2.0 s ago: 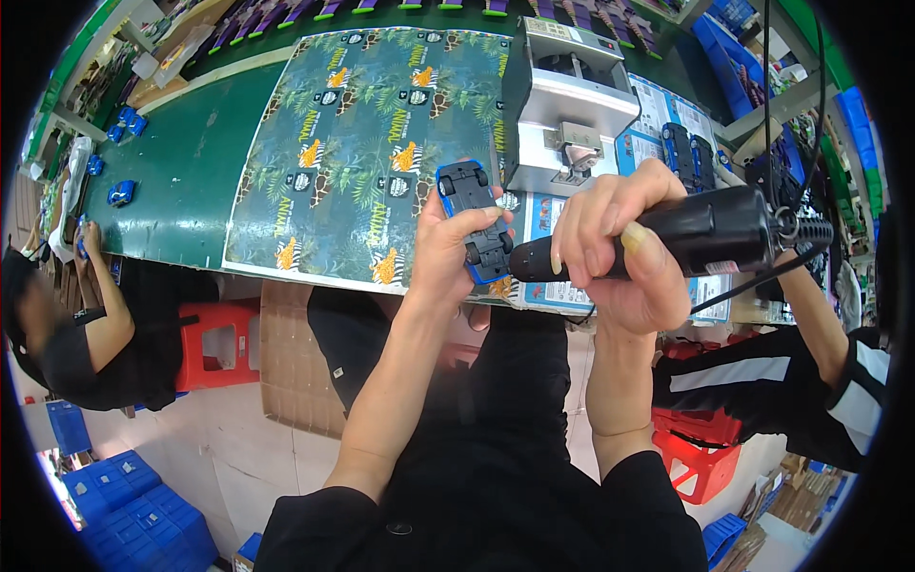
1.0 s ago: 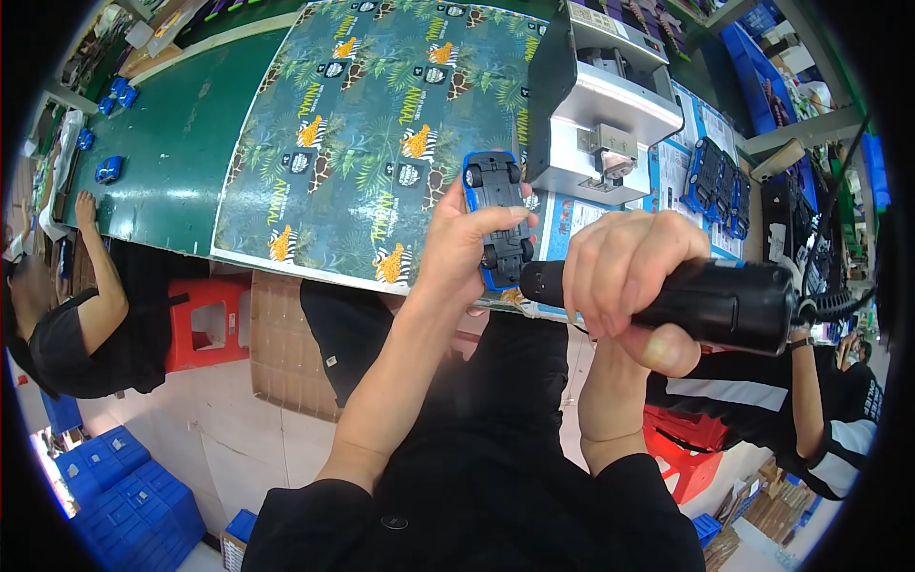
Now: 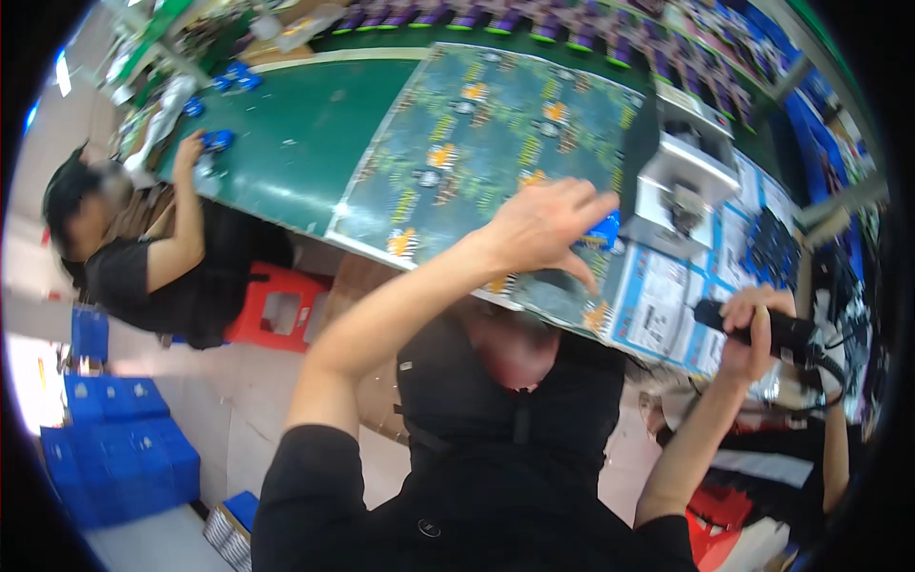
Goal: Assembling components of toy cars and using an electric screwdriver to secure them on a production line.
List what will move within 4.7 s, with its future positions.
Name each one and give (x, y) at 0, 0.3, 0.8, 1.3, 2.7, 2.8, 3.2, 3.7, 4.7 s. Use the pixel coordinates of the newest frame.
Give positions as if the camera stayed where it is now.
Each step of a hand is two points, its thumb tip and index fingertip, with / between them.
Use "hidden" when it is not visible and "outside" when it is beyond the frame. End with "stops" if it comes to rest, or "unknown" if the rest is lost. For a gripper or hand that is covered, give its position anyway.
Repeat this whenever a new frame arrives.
black electric screwdriver: (758, 326) (758, 323) (752, 320) (749, 342) (758, 330) (758, 332) (759, 329) (783, 324) (767, 282)
blue toy car: (595, 226) (403, 160) (279, 99) stops
blue toy car: (759, 243) (759, 243) (759, 243) (736, 232) (593, 312) (597, 316) (587, 324) (578, 314) (585, 286)
left hand: (600, 262)/(598, 185) (404, 214)/(422, 133) (677, 302)/(701, 274) (751, 236)/(726, 207) (579, 255)/(613, 267) (595, 265)/(616, 273) (609, 289)/(609, 284) (597, 276)/(600, 280) (605, 255)/(600, 248)
right hand: (759, 314)/(759, 307) (765, 303)/(764, 305) (735, 297)/(745, 295) (719, 315)/(731, 311) (753, 303)/(757, 306) (754, 304)/(757, 307) (753, 303)/(757, 305) (784, 299)/(785, 298) (782, 263)/(759, 248)

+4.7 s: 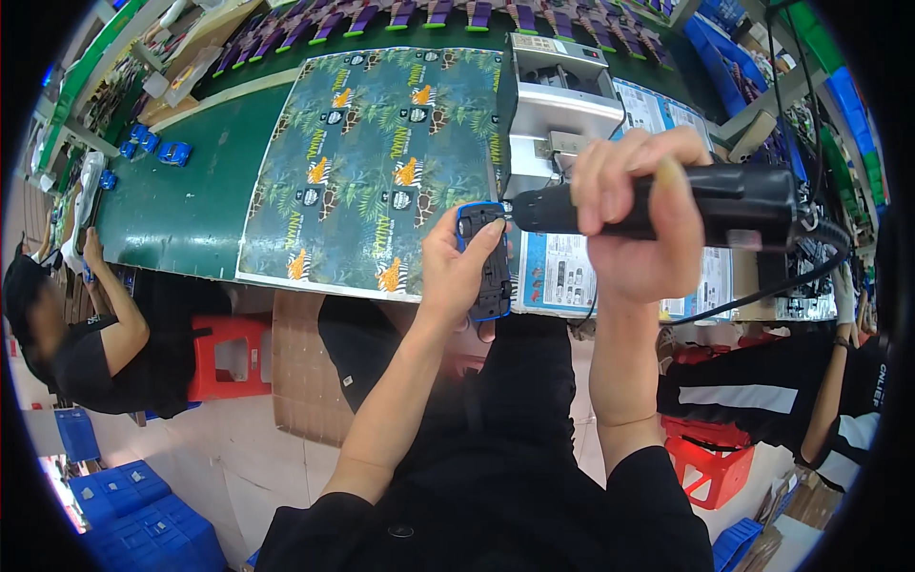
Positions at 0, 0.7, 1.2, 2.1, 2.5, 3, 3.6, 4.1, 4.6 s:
black electric screwdriver: (665, 204) (610, 222) (619, 248) (640, 126) (602, 211) (584, 219) (562, 230) (610, 257) (696, 249)
blue toy car: (485, 262) (488, 271) (490, 274) (435, 218) (438, 218) (437, 217) (437, 217) (440, 220) (382, 195)
left hand: (500, 225)/(496, 219) (507, 236)/(501, 223) (503, 239)/(498, 223) (451, 217)/(422, 171) (458, 216)/(422, 166) (459, 217)/(429, 172) (460, 214)/(438, 175) (414, 180)/(440, 175) (408, 229)/(402, 168)
right hand: (679, 178)/(642, 169) (541, 221)/(559, 205) (550, 241)/(570, 225) (603, 77)/(603, 110) (563, 198)/(562, 200) (556, 206)/(547, 208) (530, 254)/(531, 224) (604, 270)/(583, 241) (700, 218)/(695, 225)

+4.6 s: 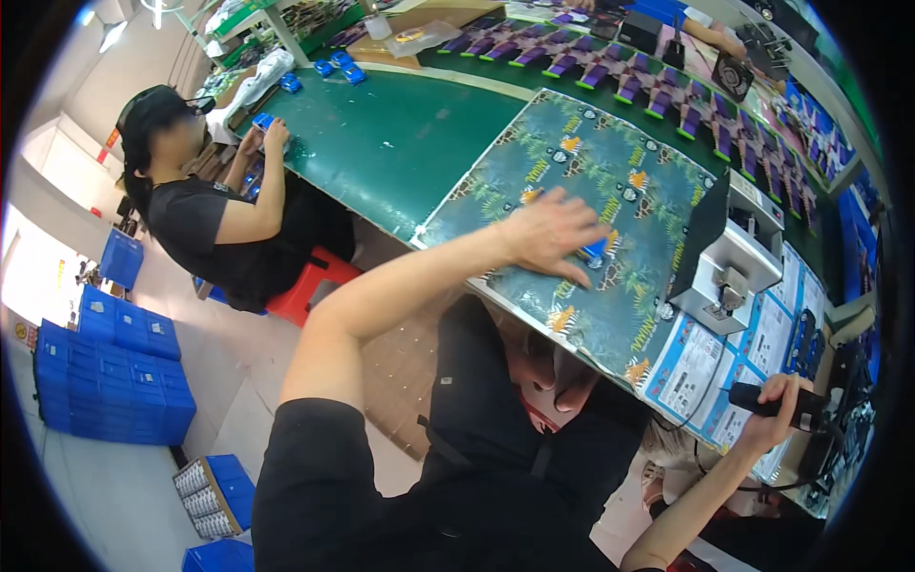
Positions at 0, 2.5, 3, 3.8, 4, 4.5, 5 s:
black electric screwdriver: (779, 405) (802, 298) (794, 332) (733, 318) (735, 325) (819, 324) (801, 282)
blue toy car: hidden (642, 311) (639, 311) (636, 309) (637, 314) (622, 282) (621, 285)
left hand: (585, 284)/(603, 231) (637, 286)/(637, 295) (642, 300)/(639, 296) (645, 312)/(644, 301) (644, 313)/(643, 302) (614, 271)/(615, 243) (616, 285)/(615, 254)
right hand: (793, 381)/(787, 385) (789, 258)/(791, 272) (818, 312)/(808, 309) (709, 289)/(716, 295) (713, 298)/(719, 302) (828, 297)/(819, 301) (791, 247)/(790, 266)

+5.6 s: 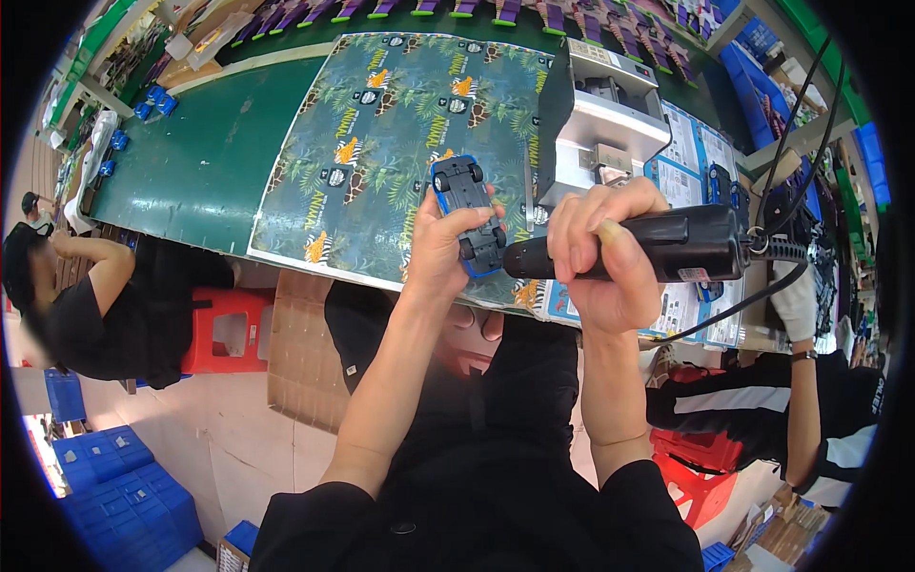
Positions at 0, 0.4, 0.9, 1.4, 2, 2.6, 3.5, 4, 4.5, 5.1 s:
black electric screwdriver: (632, 247) (607, 249) (616, 267) (682, 268) (675, 269) (674, 267) (677, 265) (755, 396) (758, 408) (687, 256)
blue toy car: (469, 216) (471, 217) (471, 217) (453, 213) (448, 186) (165, 106) stops
blue toy car: hidden hidden hidden hidden hidden hidden hidden (736, 267) (708, 267) (411, 269)
left hand: (485, 212)/(473, 177) (480, 211)/(474, 180) (476, 200)/(478, 182) (389, 176)/(470, 165) (444, 234)/(450, 162) (249, 168)/(216, 161) (239, 177)/(221, 175) (590, 324)/(592, 296) (704, 253)/(678, 234) (404, 202)/(452, 206)
right hand: (610, 236)/(600, 228) (555, 262)/(576, 243) (581, 279)/(583, 253) (650, 240)/(665, 242) (651, 243)/(663, 243) (664, 237)/(668, 244) (665, 237)/(671, 241) (746, 426)/(752, 389) (761, 435)/(761, 396) (706, 237)/(697, 241)

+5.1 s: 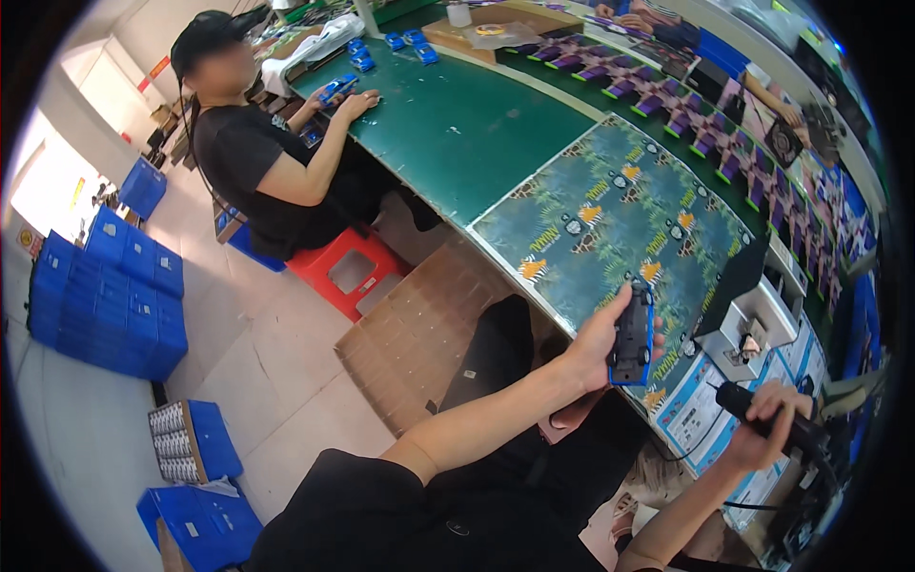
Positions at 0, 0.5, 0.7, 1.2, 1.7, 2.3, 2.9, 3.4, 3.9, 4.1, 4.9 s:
black electric screwdriver: (772, 418) (750, 389) (753, 391) (813, 375) (811, 351) (782, 394) (774, 375) (825, 342) (812, 383) (814, 353) (767, 381)
blue toy car: (631, 333) (647, 341) (660, 340) (685, 357) (686, 355) (679, 356) (679, 351) (680, 353) (687, 353) (689, 356) (675, 353)
left hand: (624, 283)/(650, 306) (658, 293)/(664, 317) (672, 297)/(670, 318) (672, 332)/(671, 325) (667, 344)/(668, 323) (673, 348)/(676, 328) stops
right hand: (788, 409)/(782, 411) (748, 360)/(749, 365) (752, 368)/(754, 369) (821, 342)/(822, 344) (809, 313)/(807, 325) (805, 381)/(801, 374) (790, 361)/(790, 353) (861, 332)/(852, 333) (822, 351)/(823, 352) (808, 314)/(806, 328) (779, 369)/(773, 358)

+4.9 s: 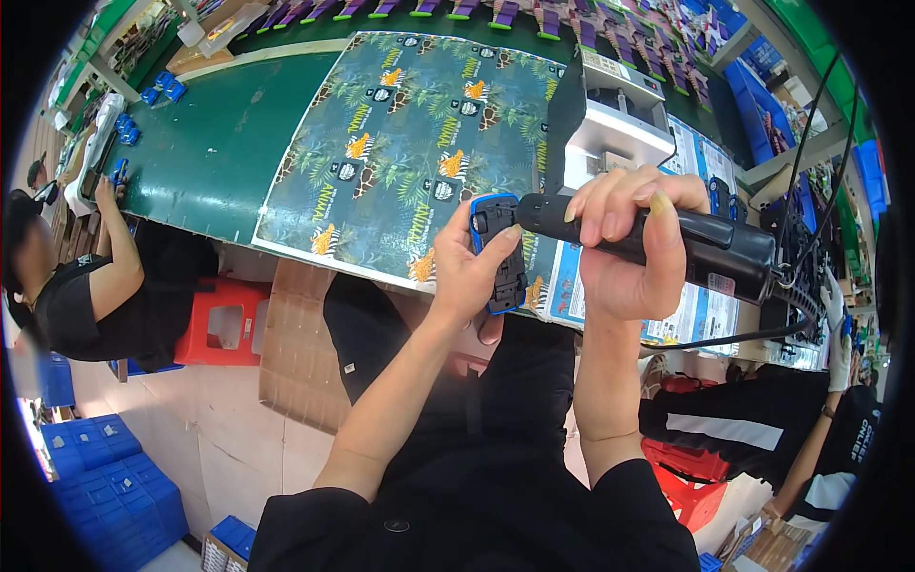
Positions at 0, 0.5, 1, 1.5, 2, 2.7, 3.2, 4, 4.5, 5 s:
black electric screwdriver: (650, 236) (620, 233) (698, 244) (710, 160) (669, 275) (620, 304) (636, 305) (663, 273) (663, 275) (686, 297)
blue toy car: (499, 255) (488, 243) (492, 263) (529, 243) (519, 239) (496, 231) (505, 238) (462, 221) (217, 139) (186, 108)
left hand: (516, 232)/(509, 208) (515, 240)/(507, 212) (500, 225)/(493, 202) (481, 224)/(481, 190) (503, 216)/(494, 188) (508, 219)/(500, 191) (498, 217)/(495, 189) (503, 270)/(516, 194) (272, 168)/(228, 144) (343, 215)/(338, 192)
right hand: (662, 213)/(645, 200) (612, 212)/(610, 207) (725, 227)/(702, 213) (682, 114)/(683, 135) (687, 257)/(662, 250) (556, 315)/(587, 296) (614, 315)/(622, 292) (633, 245)/(644, 244) (660, 250)/(658, 254) (670, 279)/(674, 276)

